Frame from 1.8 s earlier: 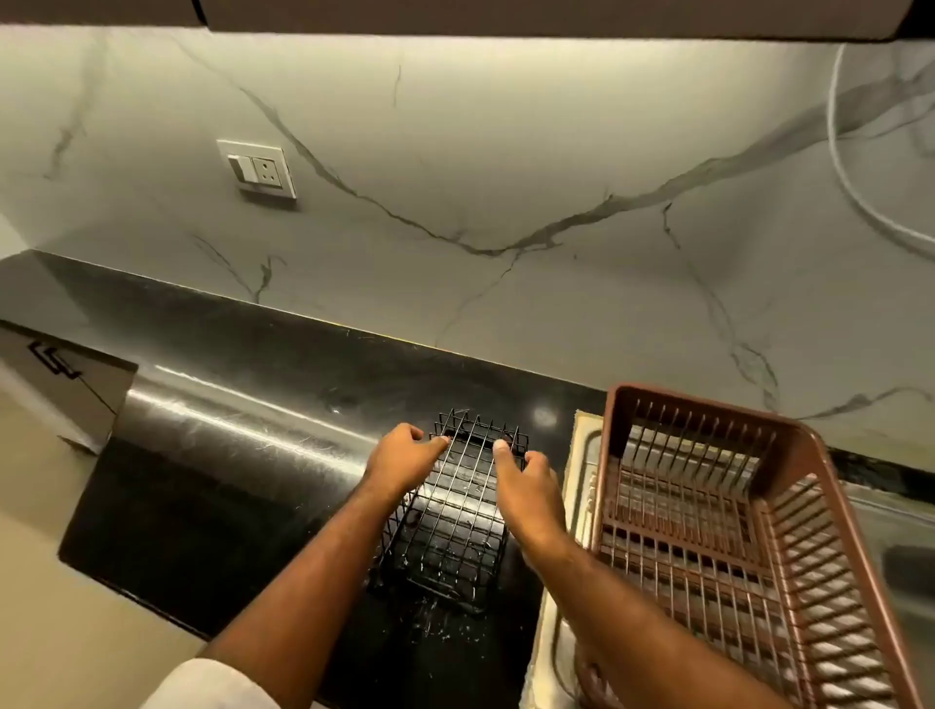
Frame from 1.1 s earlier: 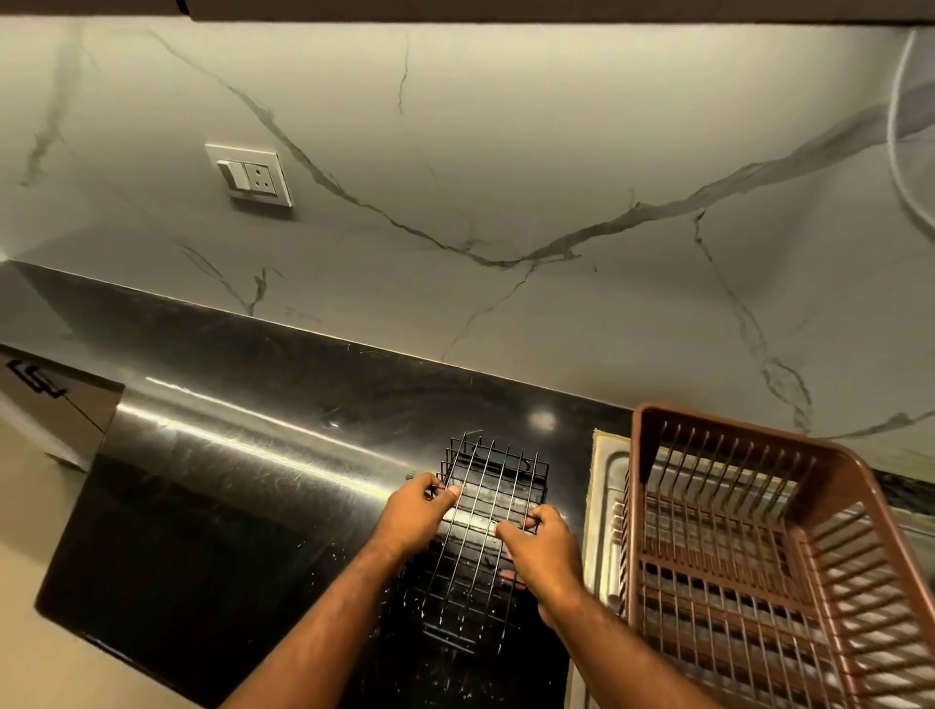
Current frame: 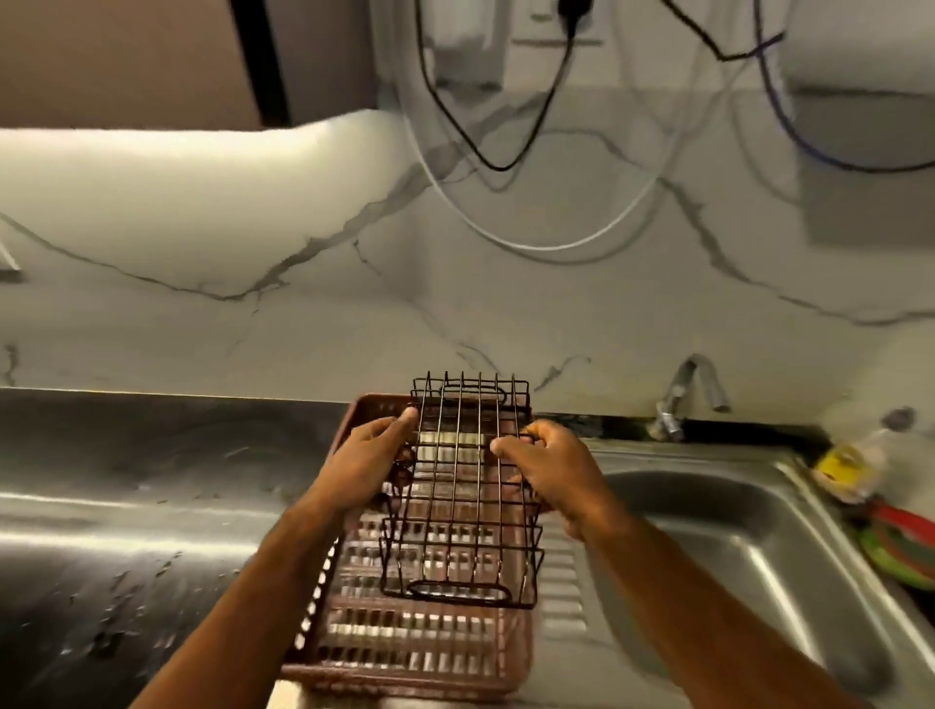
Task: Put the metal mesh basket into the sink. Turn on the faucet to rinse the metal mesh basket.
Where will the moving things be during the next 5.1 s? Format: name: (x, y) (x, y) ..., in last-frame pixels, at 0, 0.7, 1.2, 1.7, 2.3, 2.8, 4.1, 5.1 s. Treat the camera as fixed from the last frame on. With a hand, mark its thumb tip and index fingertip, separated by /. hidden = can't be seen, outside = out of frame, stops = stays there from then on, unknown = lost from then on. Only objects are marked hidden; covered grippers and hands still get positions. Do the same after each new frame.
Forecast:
black wire mesh basket: (463, 490) (729, 545) (761, 554) (727, 570) (715, 578) (717, 580) (717, 580) (705, 538)
chrome faucet handle: (666, 428) (666, 428) (666, 428) (666, 428) (666, 428) (678, 426) (689, 416) (689, 416)
left hand: (411, 407)/(426, 429) (646, 460)/(654, 492) (669, 500)/(685, 537) (654, 532)/(668, 560) (649, 546)/(659, 570) (702, 424)/(684, 429) (649, 476)/(656, 486) (648, 499)/(643, 531)
right hand: (493, 438)/(507, 443) (737, 496)/(734, 507) (755, 529)/(756, 542) (724, 555)/(732, 567) (719, 569)/(725, 578) (714, 480)/(714, 484) (703, 468)/(701, 475) (716, 512)/(742, 500)

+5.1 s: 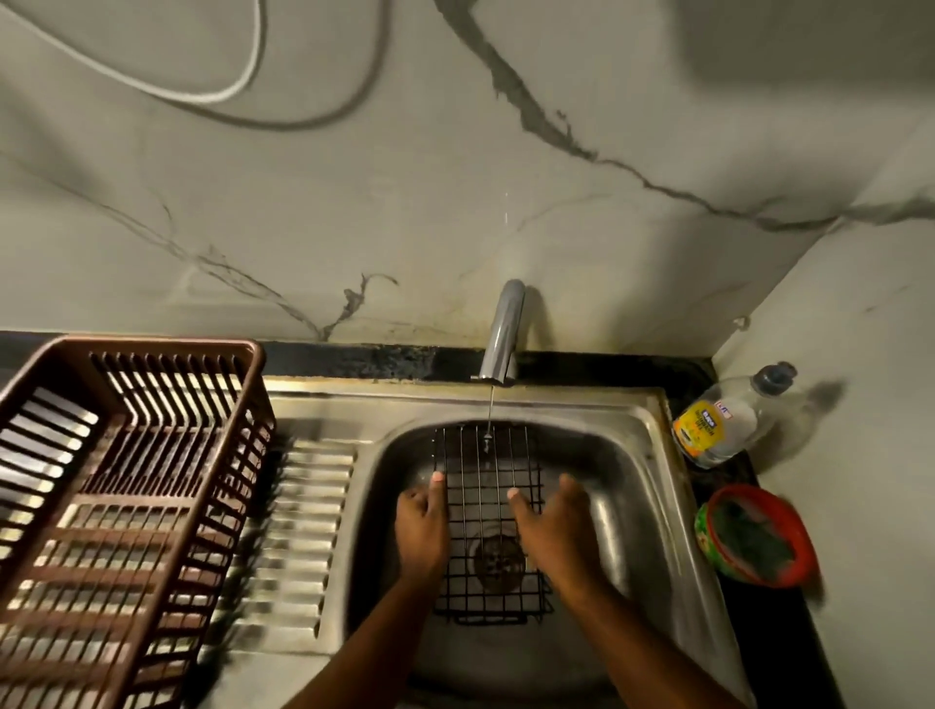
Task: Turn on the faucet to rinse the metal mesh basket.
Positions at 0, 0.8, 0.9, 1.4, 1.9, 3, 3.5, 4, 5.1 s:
black wire mesh basket: (489, 523) (490, 507) (490, 506) (503, 502) (525, 488) (538, 478) (540, 480) (539, 487) (533, 468)
left hand: (435, 471)/(438, 500) (445, 458)/(461, 473) (446, 456)/(456, 487) (470, 438)/(479, 459) (486, 426)/(503, 407) (516, 374)/(550, 380) (493, 397)/(505, 412) (548, 365)/(576, 401) (501, 395)/(517, 406)
right hand: (511, 490)/(561, 466) (490, 396)/(495, 401) (500, 397)/(505, 405) (484, 384)/(492, 392) (519, 391)/(533, 430) (531, 386)/(554, 439) (563, 393)/(587, 445) (550, 401)/(551, 431) (560, 371)/(592, 422)

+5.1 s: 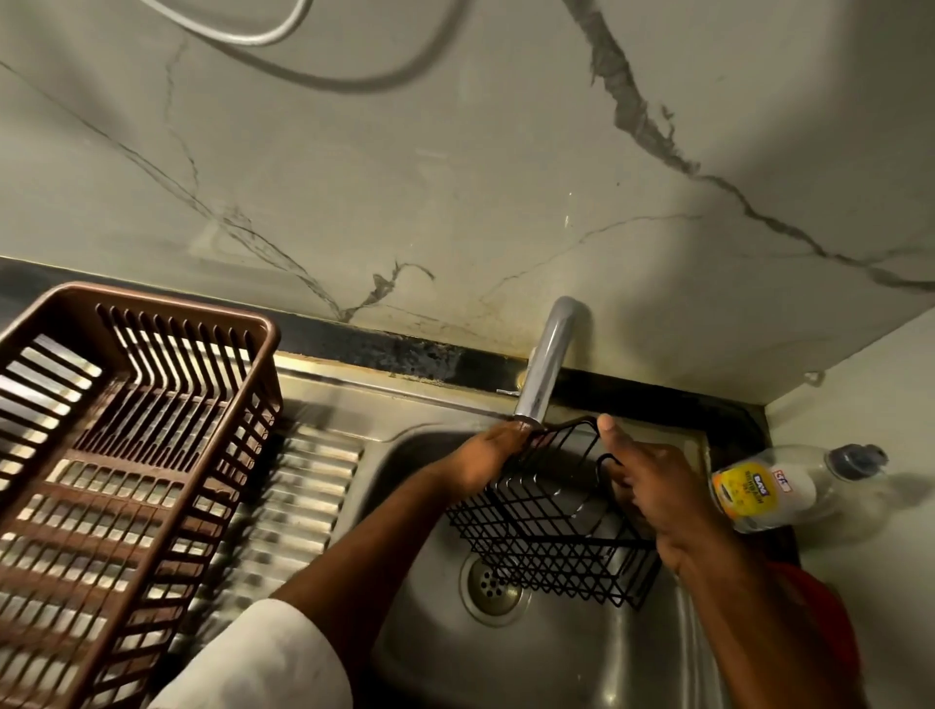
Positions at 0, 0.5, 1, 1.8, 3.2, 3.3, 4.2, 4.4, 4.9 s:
black wire mesh basket: (555, 516) (560, 520) (567, 521) (571, 539) (560, 550) (553, 537) (558, 551) (565, 547) (571, 539)
left hand: (529, 422)/(544, 433) (566, 407)/(584, 414) (552, 419)/(516, 440) (549, 407)/(552, 395) (548, 406)/(539, 397) (523, 390)/(525, 409) (532, 429)/(538, 433) (540, 424)/(540, 426) (561, 398)/(564, 400)
right hand: (605, 415)/(634, 480) (595, 417)/(603, 478) (681, 452)/(648, 467) (594, 440)/(619, 506) (590, 470)/(585, 511) (607, 465)/(593, 500) (625, 493)/(610, 526) (645, 493)/(627, 532) (650, 504)/(635, 531)

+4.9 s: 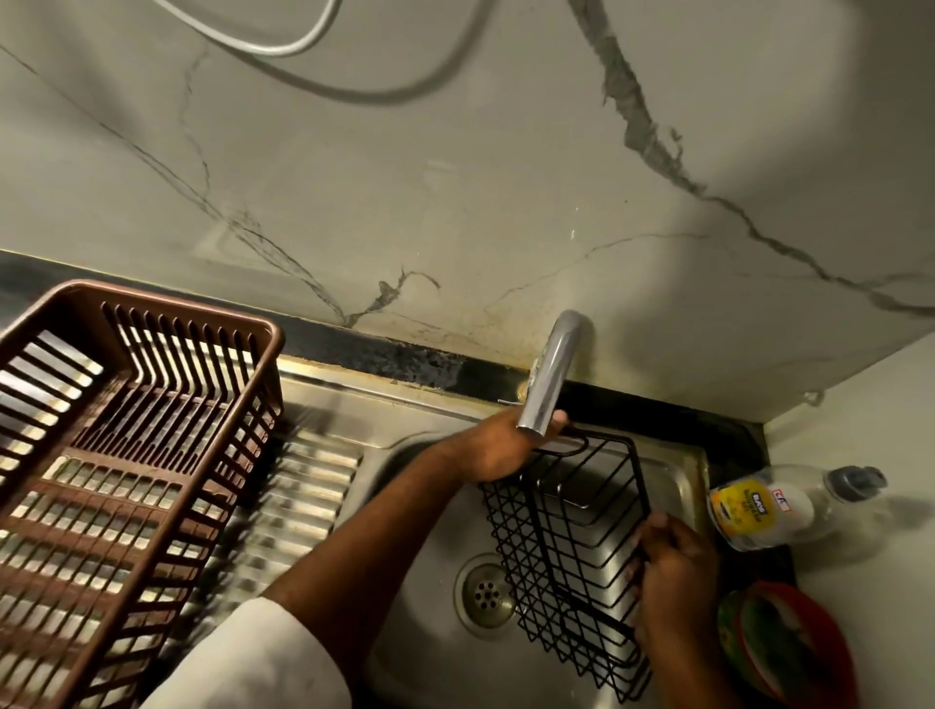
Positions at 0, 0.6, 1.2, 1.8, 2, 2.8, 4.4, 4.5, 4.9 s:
black wire mesh basket: (570, 553) (575, 520) (567, 527) (571, 528) (580, 526) (570, 517) (579, 519) (574, 516) (572, 552)
left hand: (564, 411)/(565, 412) (586, 391)/(565, 395) (544, 429)/(566, 449) (588, 406)/(597, 429) (587, 429)/(597, 416) (580, 406)/(604, 406) (504, 401)/(508, 422) (507, 402)/(508, 418) (591, 403)/(573, 444)
right hand: (649, 519)/(634, 546) (678, 465)/(650, 450) (610, 427)/(634, 496) (594, 422)/(622, 493) (607, 426)/(638, 502) (623, 417)/(638, 491) unknown

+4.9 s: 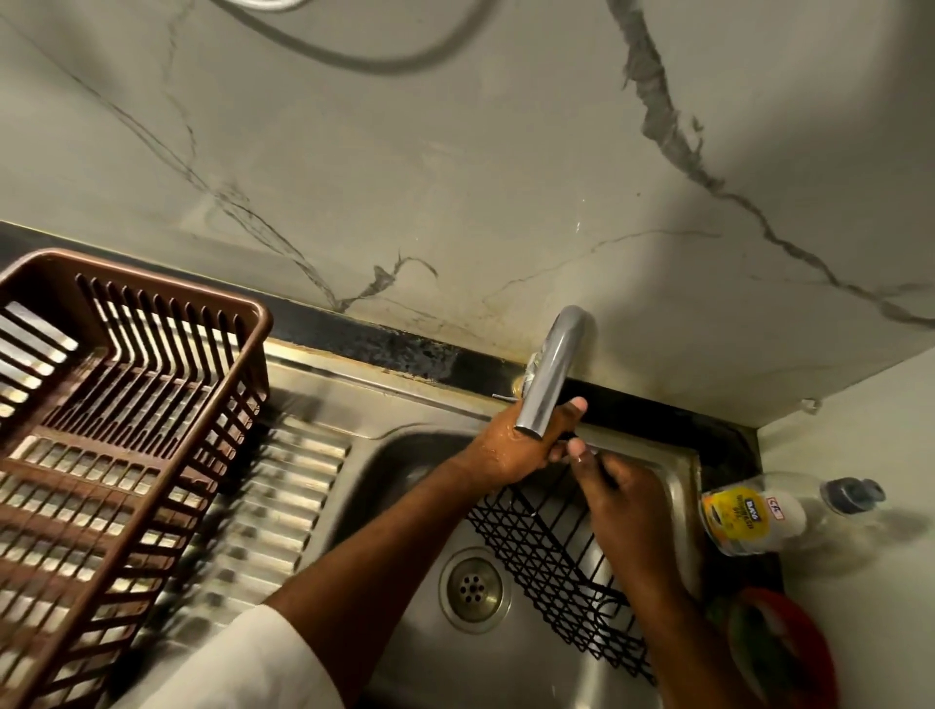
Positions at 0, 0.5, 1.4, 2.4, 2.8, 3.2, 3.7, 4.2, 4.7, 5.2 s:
black wire mesh basket: (564, 556) (567, 573) (552, 556) (501, 484) (543, 482) (503, 491) (502, 497) (504, 520) (533, 525) (537, 549)
left hand: (590, 403)/(569, 445) (593, 418)/(612, 440) (525, 437)/(524, 460) (398, 435)/(426, 464) (416, 459)/(446, 459) (410, 464)/(417, 512) (395, 469)/(410, 515) (397, 461)/(413, 476) (426, 477)/(454, 492) (469, 488)/(474, 464)
right hand: (579, 440)/(569, 481) (599, 441)/(581, 486) (572, 414)/(580, 473) (550, 444)/(613, 409) (399, 472)/(465, 418) (543, 434)/(620, 422) (571, 442)/(641, 438) (589, 482)/(579, 480) (616, 599)/(648, 521) (514, 500)/(496, 494)

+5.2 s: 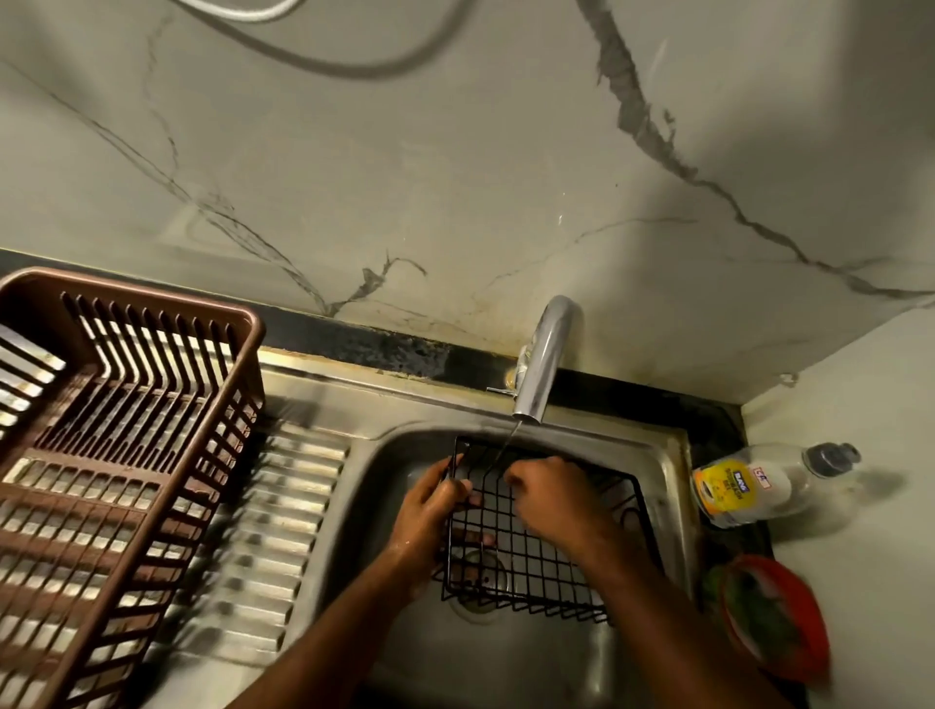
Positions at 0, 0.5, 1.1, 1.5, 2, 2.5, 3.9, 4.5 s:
black wire mesh basket: (541, 534) (525, 520) (516, 504) (494, 529) (510, 575) (517, 566) (509, 568) (508, 545)
left hand: (472, 479)/(474, 457) (452, 468)/(444, 435) (439, 471)/(428, 435) (419, 532)/(401, 487) (481, 497)/(462, 445) (467, 501)/(481, 450) (467, 507)/(455, 445) (381, 492)/(390, 480)
right hand: (515, 489)/(497, 485) (565, 478)/(550, 476) (556, 456)/(538, 456) (569, 471)/(583, 463) (517, 446)/(505, 434) (485, 463)/(460, 446) (512, 476)/(528, 438) (555, 494)/(537, 512)

